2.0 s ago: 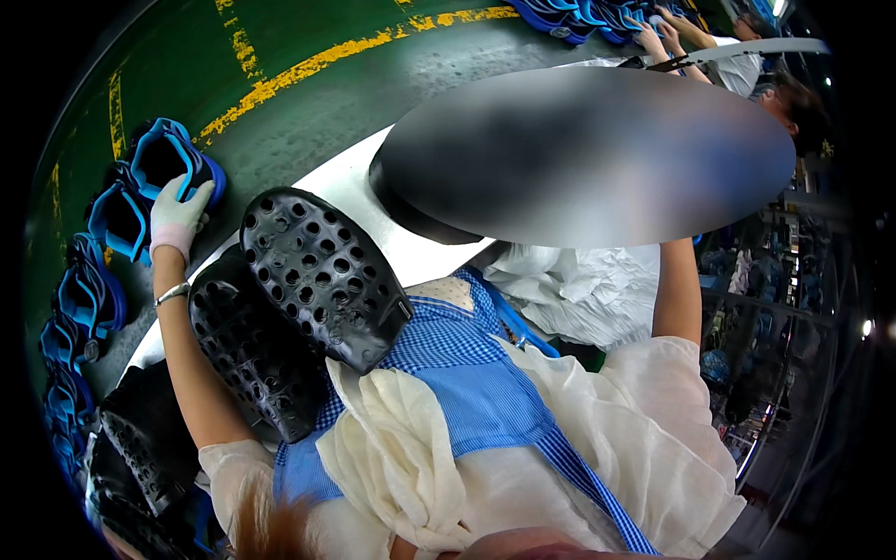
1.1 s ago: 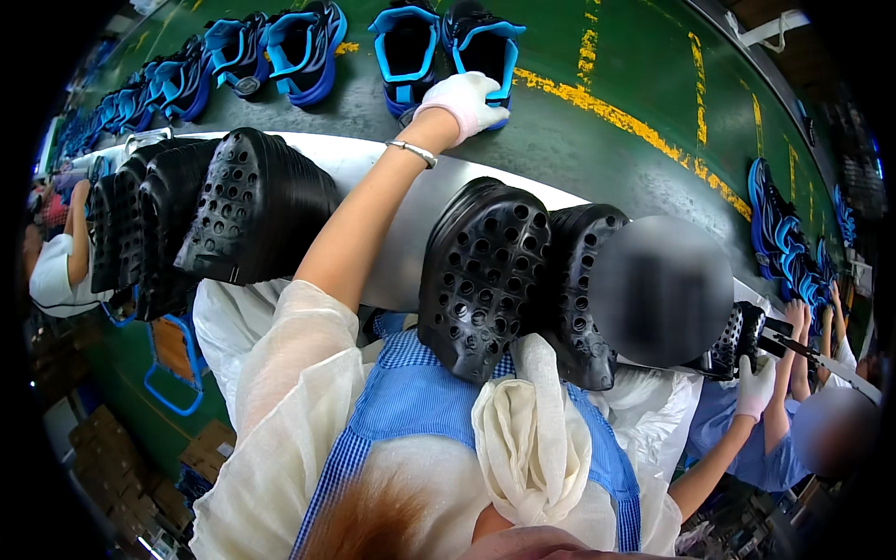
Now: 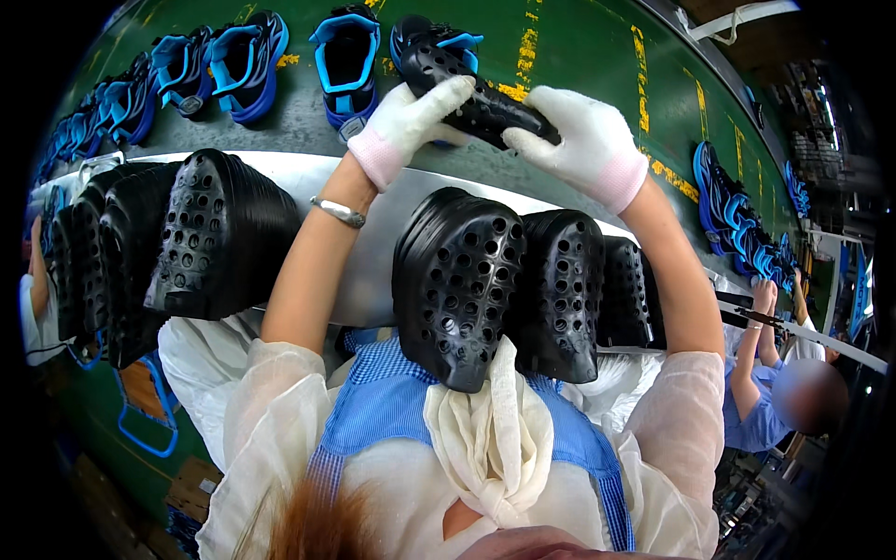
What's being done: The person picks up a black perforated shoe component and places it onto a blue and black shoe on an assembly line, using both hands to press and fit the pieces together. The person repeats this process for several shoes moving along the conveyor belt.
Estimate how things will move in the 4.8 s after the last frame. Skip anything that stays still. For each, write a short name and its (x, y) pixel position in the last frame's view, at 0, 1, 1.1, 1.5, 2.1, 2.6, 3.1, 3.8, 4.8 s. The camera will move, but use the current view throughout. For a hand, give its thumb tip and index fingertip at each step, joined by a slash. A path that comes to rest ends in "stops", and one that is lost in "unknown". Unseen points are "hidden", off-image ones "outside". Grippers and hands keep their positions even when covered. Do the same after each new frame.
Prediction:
blue and black sneaker: (445, 49) (421, 58) (423, 63) (426, 62) (425, 77) (409, 79) (418, 74) (430, 73) (388, 63)
blue and black sneaker: hidden hidden hidden hidden hidden (702, 188) (670, 163) (570, 106) (535, 98)
blue and black sneaker: hidden hidden hidden hidden hidden (729, 207) (680, 200) (600, 129) (600, 129)
left hand: (466, 84)/(470, 86) (474, 129)/(459, 126) (475, 127)/(459, 123) (474, 130)/(455, 123) (452, 122)/(421, 126) (442, 117)/(412, 119) (456, 119)/(428, 115) (467, 92)/(468, 64) (530, 129)/(530, 108)
right hand: (515, 133)/(542, 123) (434, 75)/(446, 76) (441, 74)/(442, 72) (454, 78)/(450, 72) (681, 130)/(680, 132) (707, 229)/(715, 218) (671, 179)/(674, 171) (721, 222)/(719, 203) (697, 355)/(708, 340)

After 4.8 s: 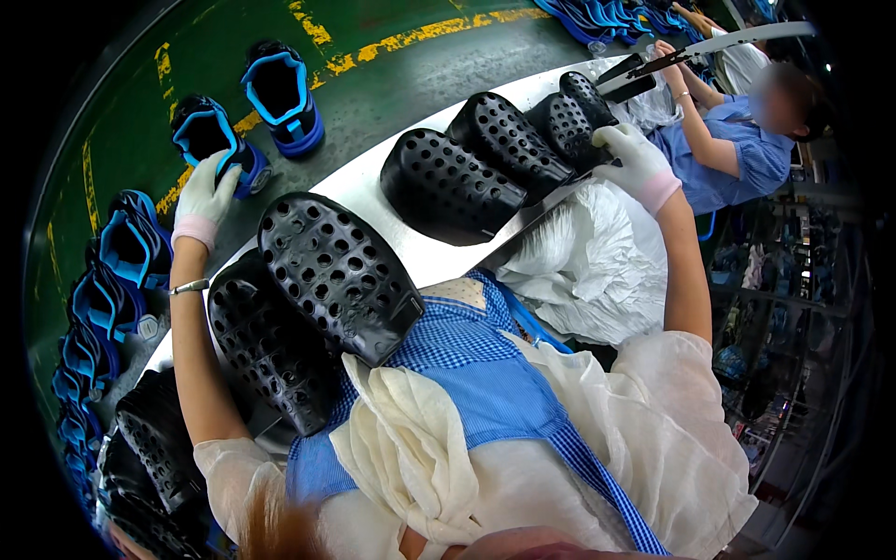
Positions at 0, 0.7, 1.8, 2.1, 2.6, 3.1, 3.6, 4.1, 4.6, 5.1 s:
blue and black sneaker: (217, 144) (179, 174) (198, 146) (192, 150) (192, 153) (187, 158) (194, 159) (181, 170) (185, 171) (162, 188)
black perforated shoe insert: (588, 105) (244, 101) (196, 147) hidden hidden hidden hidden hidden hidden hidden
black perforated shoe insert: hidden hidden hidden hidden hidden hidden (613, 96) (607, 98) (623, 50) (182, 153)
left hand: (235, 169)/(226, 151) (180, 113)/(211, 83) (248, 165)/(239, 152) (263, 168)/(253, 171) (263, 170)/(255, 166) (255, 175)/(249, 184) (238, 174)/(226, 187) (219, 189)/(203, 193) (205, 188)/(181, 172) (159, 157)/(171, 114)
right hand: (603, 169)/(600, 143) (379, 96)/(346, 49) (213, 126)/(237, 103) (219, 144)/(225, 137) (211, 142)/(214, 139) (201, 154)/(205, 147) (623, 60)/(620, 56) (614, 124)/(630, 106) (631, 90)/(650, 76) (248, 129)/(234, 80)

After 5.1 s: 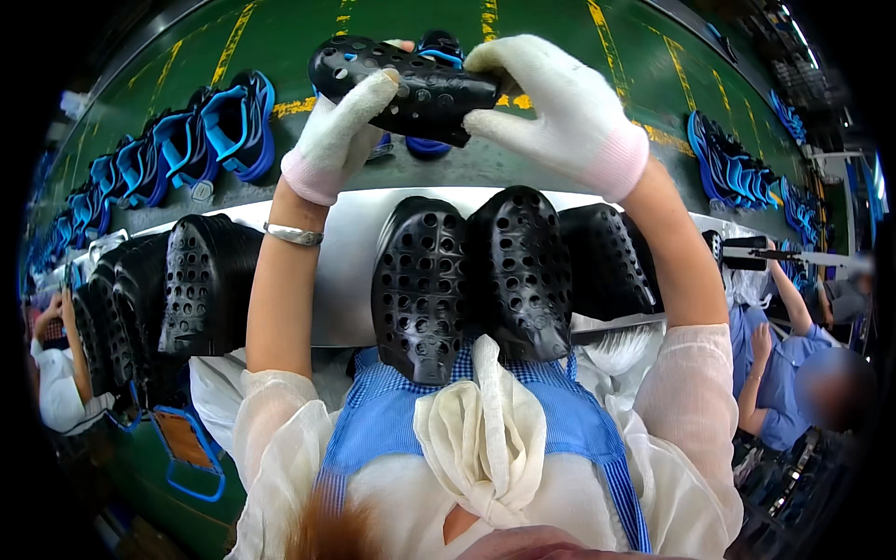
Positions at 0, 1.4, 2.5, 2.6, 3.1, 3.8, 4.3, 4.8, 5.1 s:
blue and black sneaker: (437, 59) (430, 81) (433, 93) (437, 98) (424, 95) (432, 95) (427, 94) (419, 88) (404, 77)
blue and black sneaker: (707, 157) (707, 157) (707, 157) (707, 157) (700, 155) (653, 124) (550, 117) (567, 125) (567, 125)
blue and black sneaker: hidden hidden (771, 177) (771, 177) (740, 165) (696, 144) (614, 114) (630, 141) (630, 141)
left hand: (392, 78)/(411, 52) (473, 147)/(456, 143) (462, 143)/(439, 140) (454, 142)/(428, 140) (431, 148)/(405, 140) (449, 143)/(424, 138) (453, 140)/(431, 137) (414, 106)/(407, 74) (542, 153)/(555, 132)
right hand: (478, 121)/(486, 74) (441, 82)/(439, 78) (570, 87)/(572, 90) (665, 107)/(665, 110) (717, 185)/(724, 174) (647, 145)/(654, 137) (576, 175)/(575, 151) (746, 247)/(747, 230) (742, 299)/(744, 291)

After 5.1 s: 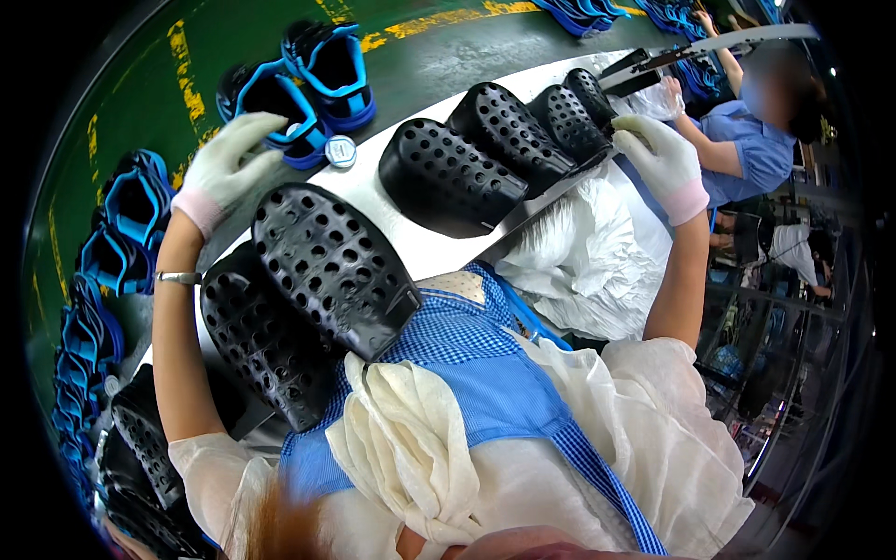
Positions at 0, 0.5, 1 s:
blue and black sneaker: (273, 109) (250, 125) (243, 128)
left hand: (270, 157)/(276, 123) (248, 173)/(252, 154) (246, 177)/(250, 152)
right hand: (621, 138)/(619, 125) (605, 155)/(605, 128) (612, 159)/(621, 137)

